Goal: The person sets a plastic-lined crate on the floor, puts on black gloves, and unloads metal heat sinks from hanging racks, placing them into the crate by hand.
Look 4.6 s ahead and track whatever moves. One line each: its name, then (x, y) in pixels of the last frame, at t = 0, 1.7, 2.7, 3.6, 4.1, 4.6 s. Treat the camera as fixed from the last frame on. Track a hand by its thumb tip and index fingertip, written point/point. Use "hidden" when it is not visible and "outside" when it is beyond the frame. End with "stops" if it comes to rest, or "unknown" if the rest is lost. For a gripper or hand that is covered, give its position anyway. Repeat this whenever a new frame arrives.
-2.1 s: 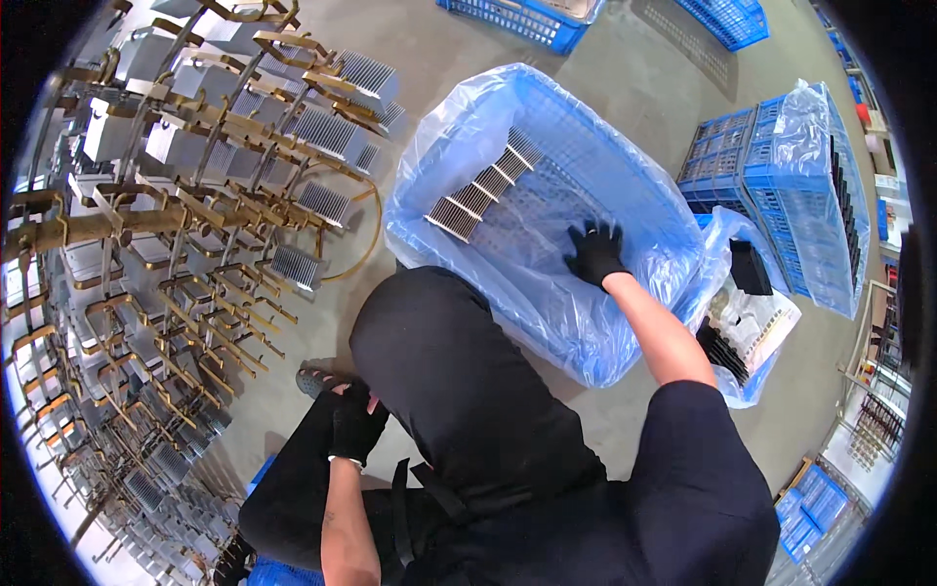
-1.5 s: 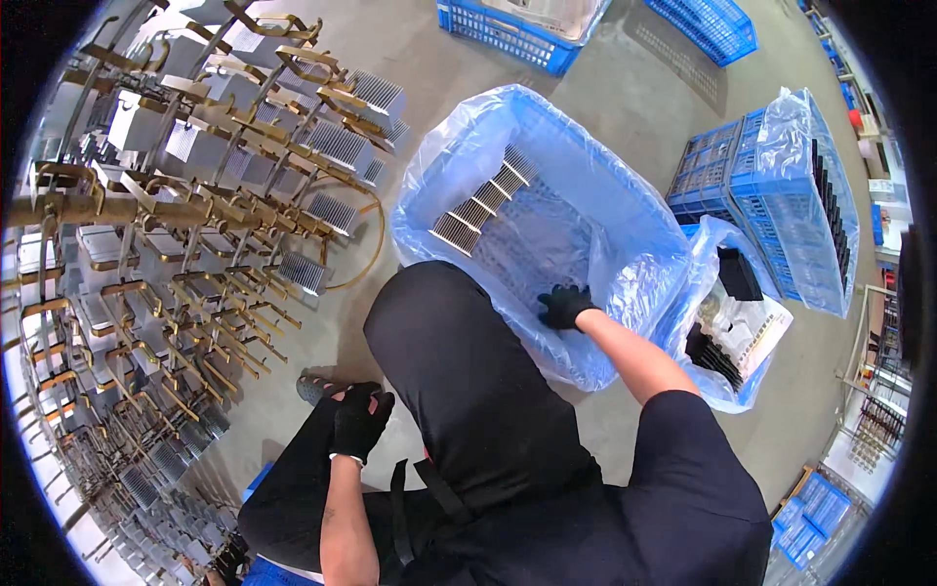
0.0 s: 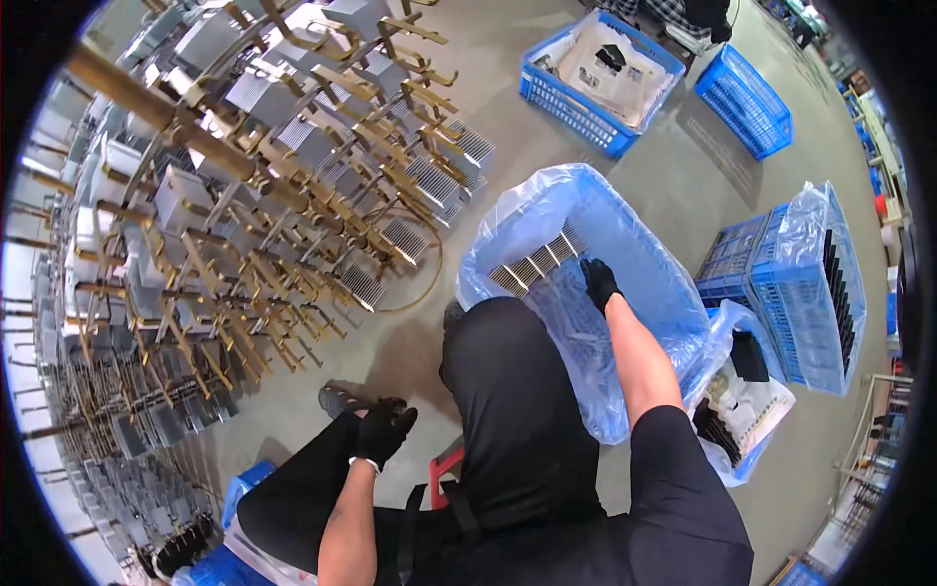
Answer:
finned aluminium heat sink: (362, 286) (362, 286) (360, 285) (472, 223) (593, 266) (571, 255)
left hand: (407, 425)/(398, 415) (417, 408)/(405, 407) (385, 296)/(367, 308) (504, 272)/(454, 251) (396, 387)/(381, 347) (387, 392)/(374, 360)
right hand: (571, 268)/(572, 267) (566, 246)/(574, 244) (453, 322)/(429, 284) (492, 227)/(518, 182) (581, 276)/(597, 252) (567, 263)/(577, 240)

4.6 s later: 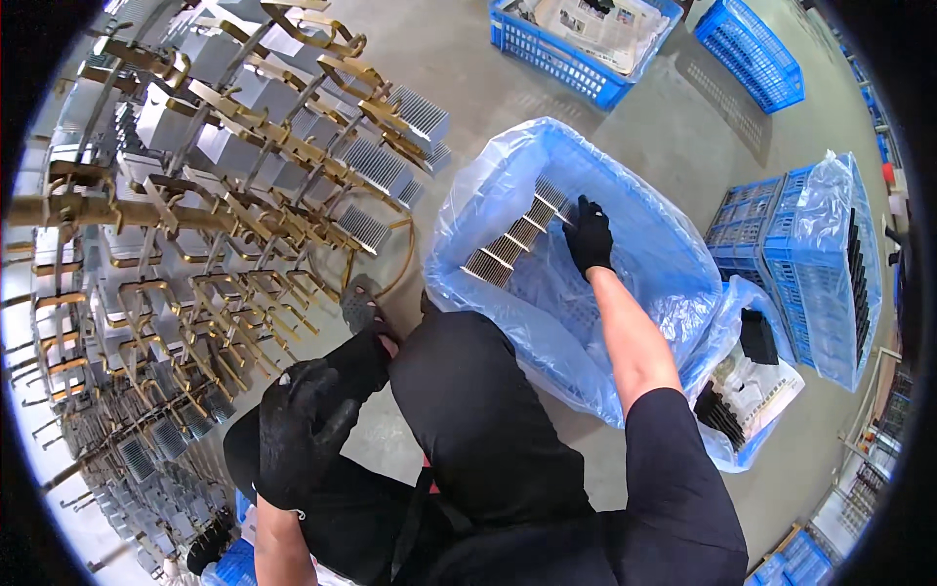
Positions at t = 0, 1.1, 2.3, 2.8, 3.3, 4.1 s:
finned aluminium heat sink: (376, 166) (376, 166) (401, 178) (565, 248) (563, 231) (564, 233)
left hand: (348, 409)/(330, 377) (381, 303)/(380, 305) (385, 267)/(386, 239) (377, 381)/(375, 364) (374, 386)/(368, 363) (363, 276)/(365, 287)
right hand: (571, 223)/(582, 196) (517, 217)/(524, 189) (409, 204)/(432, 146) (576, 265)/(576, 236) (561, 248)/(574, 219) (435, 240)/(433, 200)

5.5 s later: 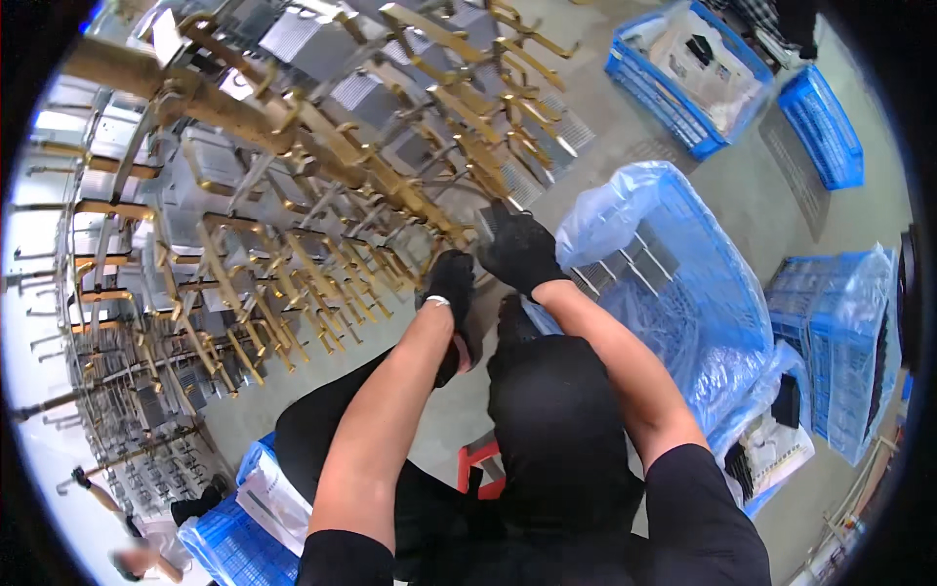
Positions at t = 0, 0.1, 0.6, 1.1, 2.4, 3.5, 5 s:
finned aluminium heat sink: (495, 221) (497, 219) (626, 291) (619, 280) hidden (626, 284) (626, 284)
finned aluminium heat sink: (524, 186) (524, 186) (524, 186) (524, 186) (511, 189) (522, 193) (608, 297)
left hand: (466, 259)/(468, 263) (459, 275)/(458, 276) (463, 269)/(467, 275) (468, 286)/(469, 278) (507, 198)/(508, 207) (492, 232)/(494, 243) (502, 223)/(502, 222)
right hand: (485, 248)/(495, 204) (499, 252)/(514, 203) (631, 316)/(641, 288) (615, 294)/(622, 269) (514, 206)/(512, 180) (525, 221)/(541, 172) (619, 272)/(627, 252)

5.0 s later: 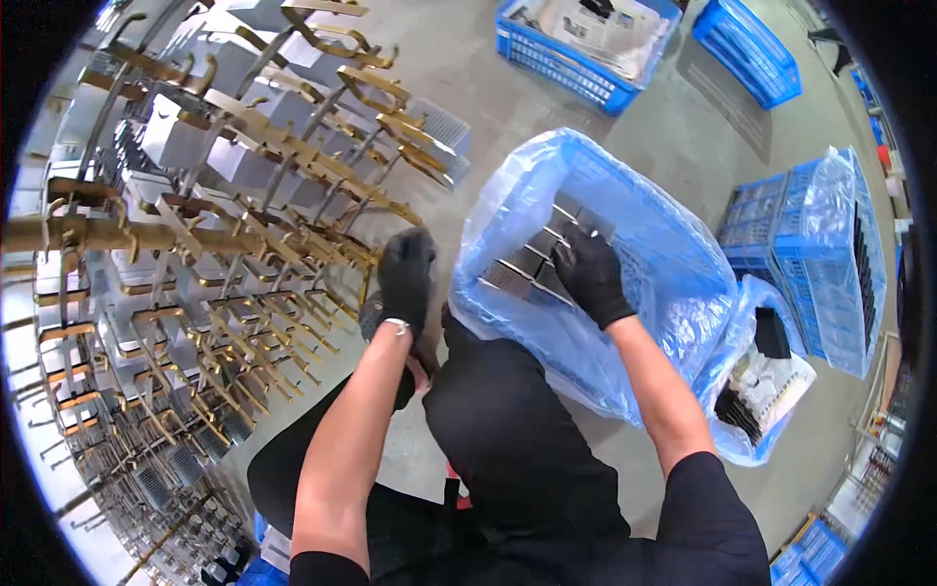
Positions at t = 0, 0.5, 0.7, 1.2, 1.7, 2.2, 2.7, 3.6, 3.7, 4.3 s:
finned aluminium heat sink: (438, 126) (435, 119) (451, 116) (569, 267) (541, 305) stops
left hand: (426, 234)/(429, 233) (444, 129)/(455, 144) (449, 143)/(454, 143) (523, 339)/(514, 324) (516, 342)/(507, 331) (522, 333)/(513, 325) (445, 342)/(456, 318) (411, 375)/(416, 342) (404, 370)/(410, 337) (416, 361)/(413, 333)
right hand: (560, 254)/(564, 231) (444, 158)/(439, 125) (454, 142)/(451, 113) (574, 297)/(594, 258) (548, 328)/(552, 300) (535, 320)/(540, 298) (548, 318)/(541, 296) (552, 306)/(557, 289) (552, 306)/(551, 291) (658, 287)/(669, 274)

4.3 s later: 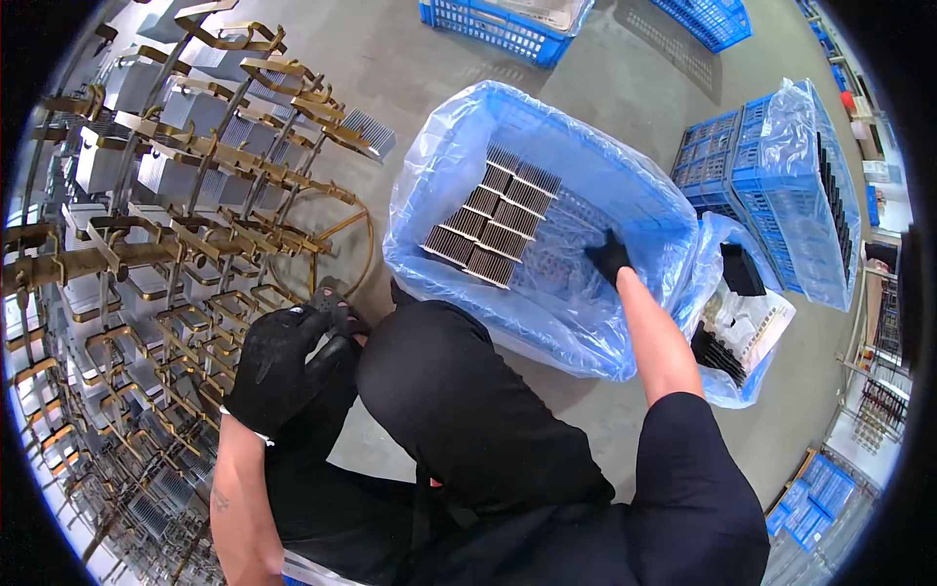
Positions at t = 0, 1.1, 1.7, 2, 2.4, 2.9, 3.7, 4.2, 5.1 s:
finned aluminium heat sink: (367, 135) (367, 135) (360, 149) (357, 150) (356, 138) (375, 125) (388, 116) (544, 154) (559, 200)
left hand: (340, 348)/(333, 320) (357, 215)/(359, 204) (349, 145)/(357, 148) (339, 141)/(349, 135) (320, 144)/(335, 132) (391, 228)/(386, 210) (330, 390)/(316, 370) (332, 414)/(317, 385) (328, 402)/(315, 363)
right hand: (596, 232)/(607, 217) (387, 176)/(386, 128) (364, 165)/(358, 122) (362, 165)/(359, 126) (358, 165)/(368, 133) (378, 149)/(383, 135) (390, 135)/(396, 116) (566, 190)/(575, 147) (562, 211)/(572, 191)

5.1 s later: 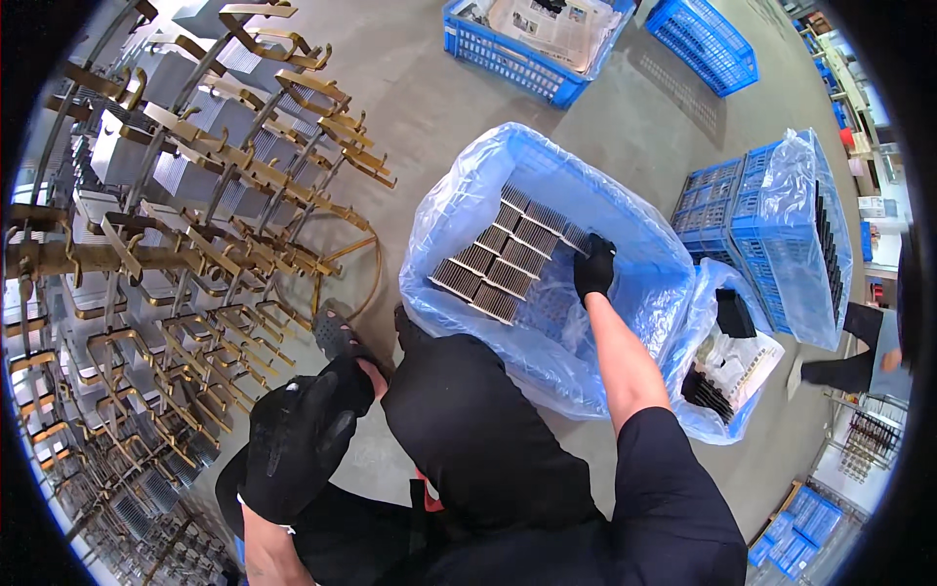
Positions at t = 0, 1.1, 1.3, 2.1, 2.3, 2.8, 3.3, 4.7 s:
brass hanging rack with hooks: (126, 259) (126, 259) (126, 259) (117, 286) (126, 267) (144, 245) (202, 129) (135, 197)
left hand: (346, 420)/(338, 381) (87, 517)/(74, 495) unknown

